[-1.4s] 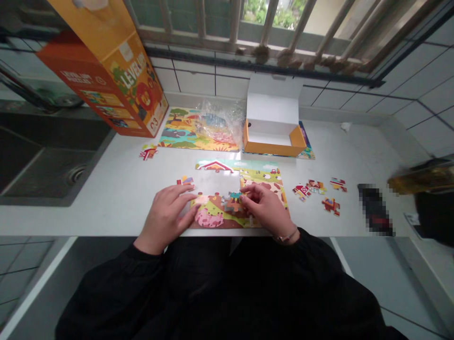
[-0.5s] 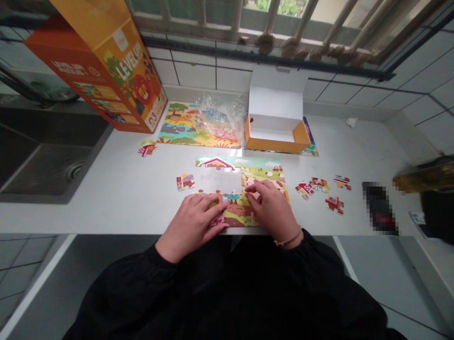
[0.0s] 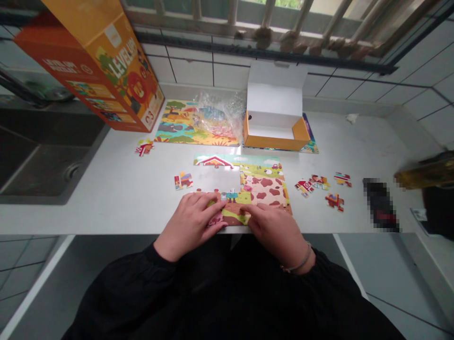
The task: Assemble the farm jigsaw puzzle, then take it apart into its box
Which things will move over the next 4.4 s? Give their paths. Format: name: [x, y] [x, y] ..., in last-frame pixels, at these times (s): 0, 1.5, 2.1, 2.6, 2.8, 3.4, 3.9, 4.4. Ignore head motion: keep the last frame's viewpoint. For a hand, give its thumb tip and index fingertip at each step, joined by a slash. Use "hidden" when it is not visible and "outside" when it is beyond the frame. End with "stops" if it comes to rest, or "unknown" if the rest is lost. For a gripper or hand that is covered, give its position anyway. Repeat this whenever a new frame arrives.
purple and red puzzle piece: [183, 181] [183, 180] [187, 178] [198, 178] [199, 181] stops
left hand: [222, 223]/[227, 204] [180, 190]/[179, 176] [185, 186]/[181, 176] [192, 180]/[191, 173] [194, 181]/[195, 177] [188, 182]/[194, 179] [201, 203]/[206, 194] [205, 200]/[205, 198]
right hand: [252, 217]/[243, 211] [296, 205]/[290, 205] stops

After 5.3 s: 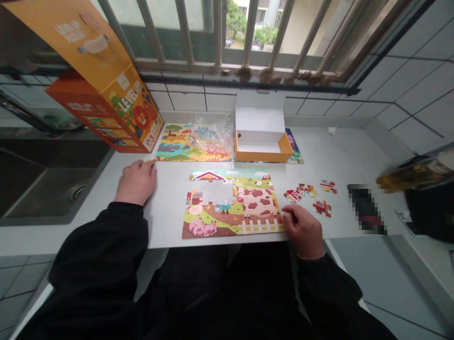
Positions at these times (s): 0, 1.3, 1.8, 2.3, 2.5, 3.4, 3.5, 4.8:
barn window puzzle piece with green corner: [151, 163] [157, 178] [155, 175] stops
red barn window puzzle piece: [292, 195] [258, 203] [201, 183] [194, 183] stops
left hand: [154, 169]/[151, 160] [170, 174]/[170, 175] [184, 179]/[188, 178] [187, 183]/[192, 182] [188, 184]/[192, 184] [190, 185]/[190, 188] stops
right hand: [288, 211]/[283, 211] [264, 216]/[271, 200] [209, 192]/[205, 180] [202, 190]/[197, 186] [200, 191]/[198, 192] [199, 191]/[197, 193] [199, 191]/[197, 193] [204, 191]/[199, 195]

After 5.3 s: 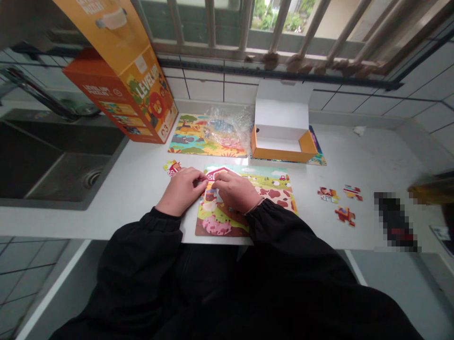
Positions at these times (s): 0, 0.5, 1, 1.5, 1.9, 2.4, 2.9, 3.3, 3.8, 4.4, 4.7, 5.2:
barn window puzzle piece with green corner: [172, 168] [172, 168] [172, 168] [173, 169] [203, 174] [219, 174] [284, 196] [300, 209] stops
red barn window puzzle piece: [210, 179] [210, 179] [210, 179] [220, 179] stops
farmer face puzzle piece: [328, 195] [328, 195] [328, 195] [328, 195] [328, 195] [328, 195] [328, 195] [328, 195] [330, 193] [332, 192] [335, 190] [316, 187]
left hand: [207, 181]/[205, 185] [207, 183]/[207, 184] [206, 180]/[204, 183] [182, 170]/[167, 168] [200, 172]/[201, 168] [215, 173]/[212, 165] [209, 178]/[211, 178] [214, 179]/[215, 180] [213, 180]/[214, 181] [215, 180]/[216, 181] stops
right hand: [219, 188]/[214, 191] [220, 186]/[214, 187] [219, 186]/[215, 186] [224, 184]/[215, 185] [234, 169]/[228, 166] [228, 170]/[229, 168] [292, 195]/[292, 190] [310, 205]/[309, 203] [322, 193]/[333, 185] [324, 194]/[334, 193] [327, 195]/[339, 188] [310, 193]/[317, 187]

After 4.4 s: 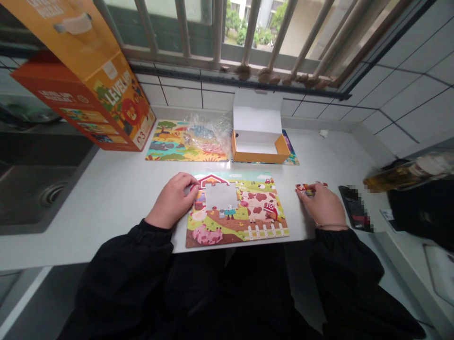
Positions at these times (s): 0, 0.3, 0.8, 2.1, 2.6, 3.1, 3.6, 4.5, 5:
barn window puzzle piece with green corner: [270, 209] [270, 209] [270, 209] [270, 209] [270, 209] [270, 209] [270, 210] [271, 209] [228, 189]
farmer face puzzle piece: [306, 189] [308, 188] [291, 186] [232, 199] stops
left hand: [197, 186]/[199, 188] [198, 187]/[200, 187] [200, 187]/[201, 188] [223, 209]/[230, 202] [223, 208]/[229, 205] [225, 208]/[229, 207] [224, 209]/[228, 208] [219, 199]/[222, 197] [199, 189]/[203, 186]
right hand: [300, 191]/[307, 190] [302, 192]/[311, 185] [286, 192]/[292, 186] [239, 207]/[234, 203] [239, 205]/[236, 208] [241, 204]/[237, 207] [282, 204]/[278, 199] [276, 218]/[279, 208] [237, 190]/[234, 186]

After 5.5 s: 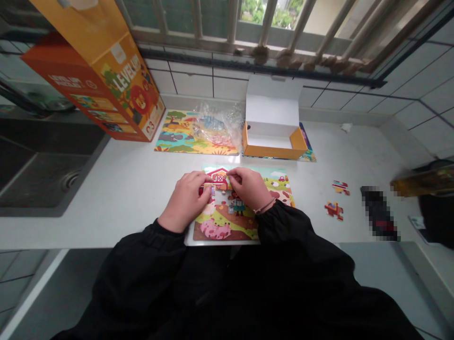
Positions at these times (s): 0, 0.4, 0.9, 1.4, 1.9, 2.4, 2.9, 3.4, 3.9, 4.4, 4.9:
barn window puzzle piece with green corner: [221, 180] [222, 181] [228, 182] [233, 182] [238, 182] stops
left hand: [210, 187]/[214, 184] [211, 188]/[214, 187] [210, 188]/[214, 187] [210, 188]/[214, 188] [210, 188]/[214, 188] [210, 188]/[214, 188] [233, 203]/[240, 191] [234, 209]/[242, 192] [233, 204]/[241, 193] [235, 209]/[241, 194] [236, 211]/[242, 194]
right hand: [231, 178]/[227, 178] [233, 177]/[229, 177] [238, 178]/[236, 178] [244, 179]/[242, 179] [249, 177]/[246, 177] [247, 178]/[243, 180] [246, 177]/[244, 182] [247, 176]/[244, 177] [254, 170]/[249, 169] stops

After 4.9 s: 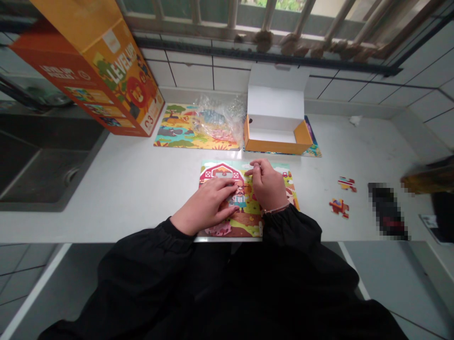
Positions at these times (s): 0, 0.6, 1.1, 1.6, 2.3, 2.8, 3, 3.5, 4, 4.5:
red and orange puzzle piece: [339, 208] [339, 208] [336, 203] [338, 208] [215, 180] [214, 182] [214, 183] [212, 187] [216, 190] [217, 190]
left hand: [236, 208]/[242, 190] [236, 207]/[243, 190] [209, 178]/[212, 173] [200, 179]/[205, 176] [203, 178]/[206, 177] [205, 180]/[209, 180] [206, 180]/[209, 181] [203, 182]/[210, 181] [208, 184]/[211, 182] [213, 190]/[212, 183]
right hand: [256, 165]/[250, 165] [252, 167]/[248, 174] [325, 202]/[329, 192] [328, 211]/[335, 204] [217, 185]/[220, 174] [216, 186]/[220, 182] [218, 185]/[221, 183] [221, 192]/[221, 188] [221, 199]/[220, 199] [220, 201]/[221, 203]

